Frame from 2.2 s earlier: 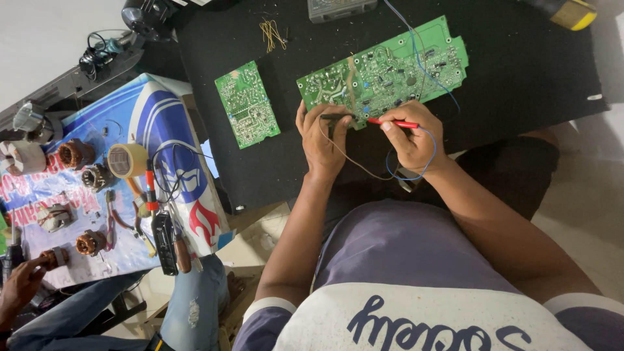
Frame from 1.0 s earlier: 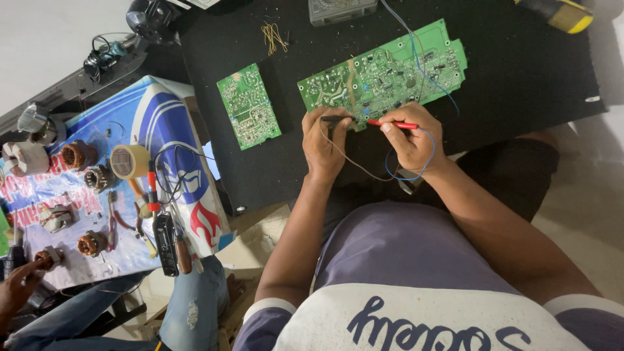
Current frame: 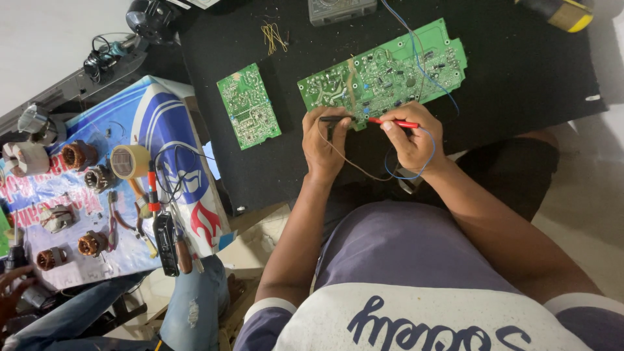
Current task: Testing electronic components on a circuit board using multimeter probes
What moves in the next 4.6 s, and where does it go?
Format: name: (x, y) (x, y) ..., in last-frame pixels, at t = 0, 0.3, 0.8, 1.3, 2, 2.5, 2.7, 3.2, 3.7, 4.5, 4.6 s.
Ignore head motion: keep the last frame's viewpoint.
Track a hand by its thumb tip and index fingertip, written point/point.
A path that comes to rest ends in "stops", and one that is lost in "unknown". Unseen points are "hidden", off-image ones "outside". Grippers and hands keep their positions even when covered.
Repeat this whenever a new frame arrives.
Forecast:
right hand: (386, 120)/(383, 121) (382, 121)/(381, 119) (384, 121)/(383, 120) (384, 121)/(383, 119) (384, 121)/(383, 120) (395, 115)/(392, 114) (397, 114)/(395, 114) (384, 120)/(384, 119) stops

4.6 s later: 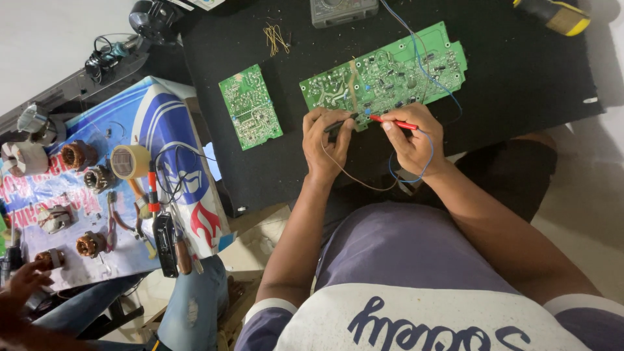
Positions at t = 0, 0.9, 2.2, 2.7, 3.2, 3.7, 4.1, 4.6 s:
red multimeter probe: (395, 123) (394, 124) (393, 124) (400, 121) (399, 121) (401, 116) (398, 124) (413, 114)
black multimeter probe: (338, 123) (338, 124) (338, 124) (333, 128) (316, 133) (305, 132) (304, 136) (287, 105)
left hand: (352, 121)/(348, 116) (353, 122)/(350, 118) (353, 122)/(349, 117) (349, 126)/(341, 119) (323, 127)/(327, 122) (313, 131)/(315, 122) (315, 133)/(313, 128) (297, 99)/(298, 94)
right hand: (386, 121)/(385, 119) (383, 122)/(382, 119) (383, 123)/(381, 120) (393, 123)/(383, 114) (387, 122)/(384, 111) (392, 117)/(391, 99) (380, 120)/(383, 110) (401, 112)/(399, 102)

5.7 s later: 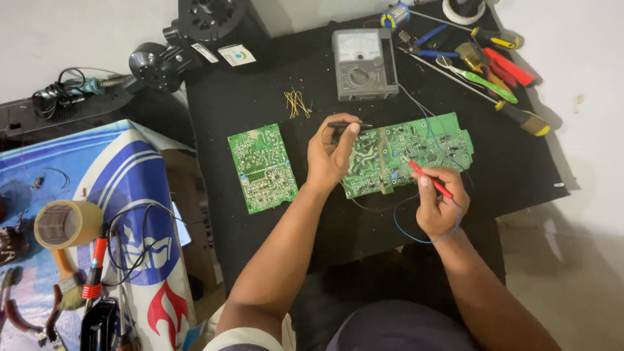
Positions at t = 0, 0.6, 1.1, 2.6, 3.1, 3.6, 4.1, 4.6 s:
red multimeter probe: (430, 180) (423, 165) (439, 158) hidden hidden hidden (412, 166) (408, 166)
left hand: (355, 126)/(356, 121) (367, 131)/(368, 124) (360, 129)/(361, 122) (359, 121)/(364, 115) (342, 118)/(349, 110) (313, 128)/(318, 125) (349, 132)/(349, 126) (361, 132)/(359, 125)
right hand: (423, 174)/(421, 171) (418, 162)/(414, 157) (435, 154)/(432, 147) unknown

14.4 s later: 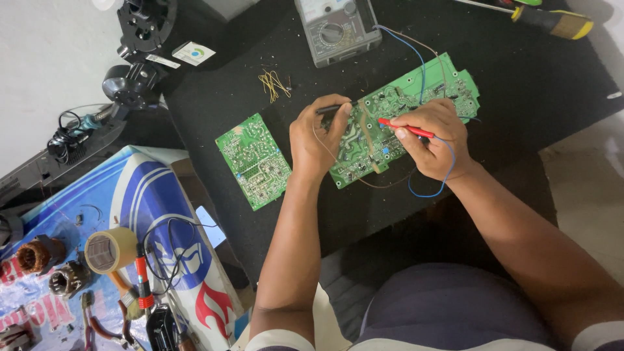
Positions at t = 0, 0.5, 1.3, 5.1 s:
left hand: (351, 109)/(349, 103) (350, 109)/(348, 103) (343, 107)/(346, 104) (360, 97)/(352, 94)

